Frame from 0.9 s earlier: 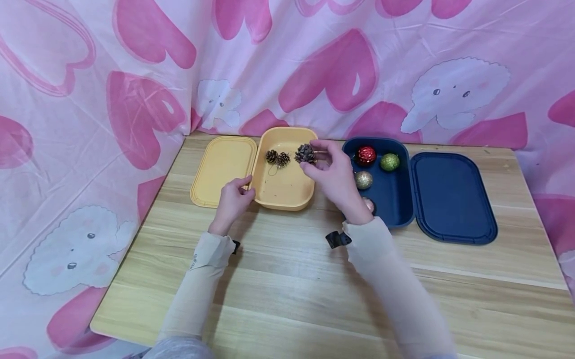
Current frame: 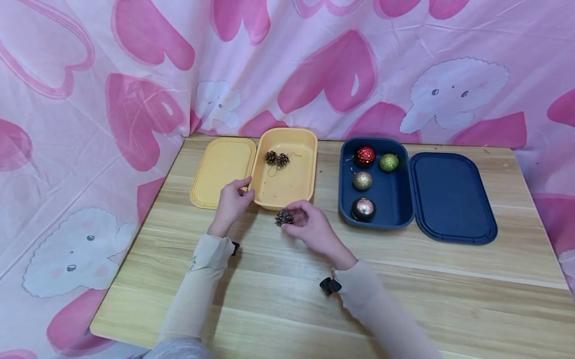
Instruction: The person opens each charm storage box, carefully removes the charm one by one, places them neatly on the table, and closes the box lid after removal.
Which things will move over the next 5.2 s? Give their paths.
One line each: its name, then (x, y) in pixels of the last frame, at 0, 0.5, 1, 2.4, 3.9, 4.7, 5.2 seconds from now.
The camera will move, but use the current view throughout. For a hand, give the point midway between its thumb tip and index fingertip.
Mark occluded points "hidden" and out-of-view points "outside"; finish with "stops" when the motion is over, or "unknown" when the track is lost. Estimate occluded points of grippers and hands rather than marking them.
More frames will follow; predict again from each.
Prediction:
gray-brown pine cone: (284, 217) (281, 232) (279, 238) stops
right hand: (285, 219) (280, 232) (278, 241) (280, 233) (296, 173) (289, 165) (287, 164)

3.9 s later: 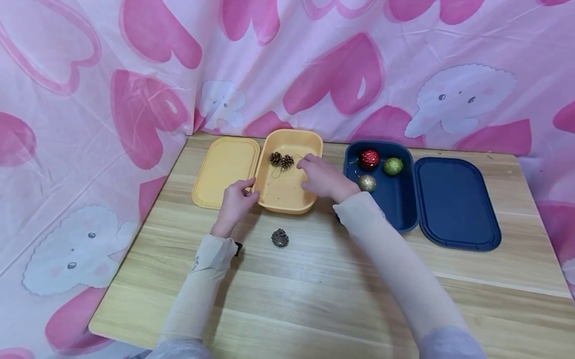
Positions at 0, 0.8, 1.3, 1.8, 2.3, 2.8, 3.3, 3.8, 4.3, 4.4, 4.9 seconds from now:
white-tipped pine cone: (287, 162) (287, 162) (286, 167) (287, 172) (287, 177) (286, 186) (286, 187) (285, 178) (291, 171) stops
right hand: (301, 175) (294, 166) (291, 165) (294, 169) (293, 178) (294, 185) (291, 187) (282, 182) (289, 174) (289, 173) (290, 168)

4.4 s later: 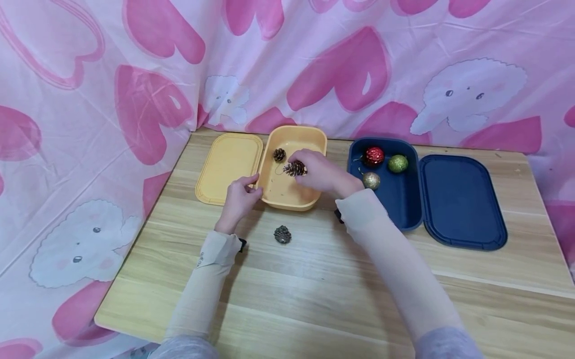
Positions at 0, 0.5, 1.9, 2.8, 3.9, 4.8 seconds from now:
white-tipped pine cone: (296, 169) (296, 165) (322, 183) (319, 208) (317, 233) (317, 232)
right hand: (292, 171) (293, 165) (322, 186) (317, 210) (316, 238) (317, 235)

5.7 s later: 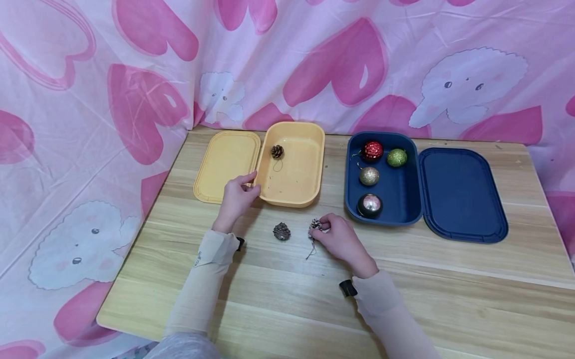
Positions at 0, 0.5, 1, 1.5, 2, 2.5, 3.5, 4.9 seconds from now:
right hand: (316, 228) (316, 227) (317, 227) (316, 225) (311, 219) (302, 186) (281, 159) (276, 157)

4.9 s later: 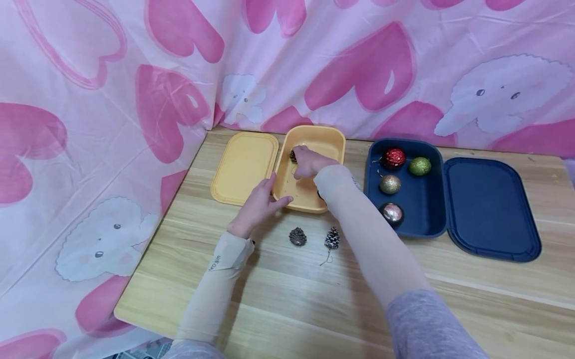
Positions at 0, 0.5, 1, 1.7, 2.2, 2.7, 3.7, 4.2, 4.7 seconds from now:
golden-brown pine cone: (294, 157) (290, 169) (287, 184) (284, 194) (286, 195) (288, 191) (298, 178) (301, 174) (307, 174)
right hand: (295, 161) (293, 171) (291, 183) (287, 197) (290, 200) (293, 197) (301, 183) (304, 177) (309, 180)

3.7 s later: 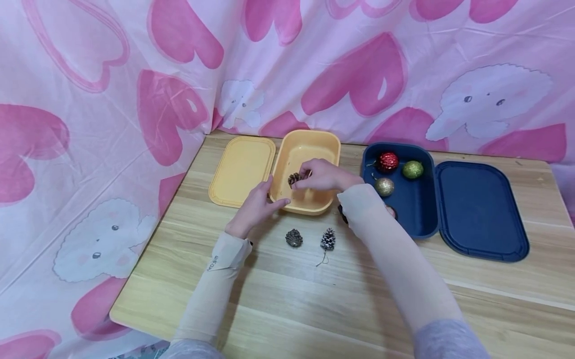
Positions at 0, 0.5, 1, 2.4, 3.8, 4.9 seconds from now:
golden-brown pine cone: (295, 179) (297, 176) (303, 175) (333, 193) (372, 220) (383, 251)
right hand: (297, 185) (300, 178) (305, 181) (332, 193) (372, 220) (385, 253)

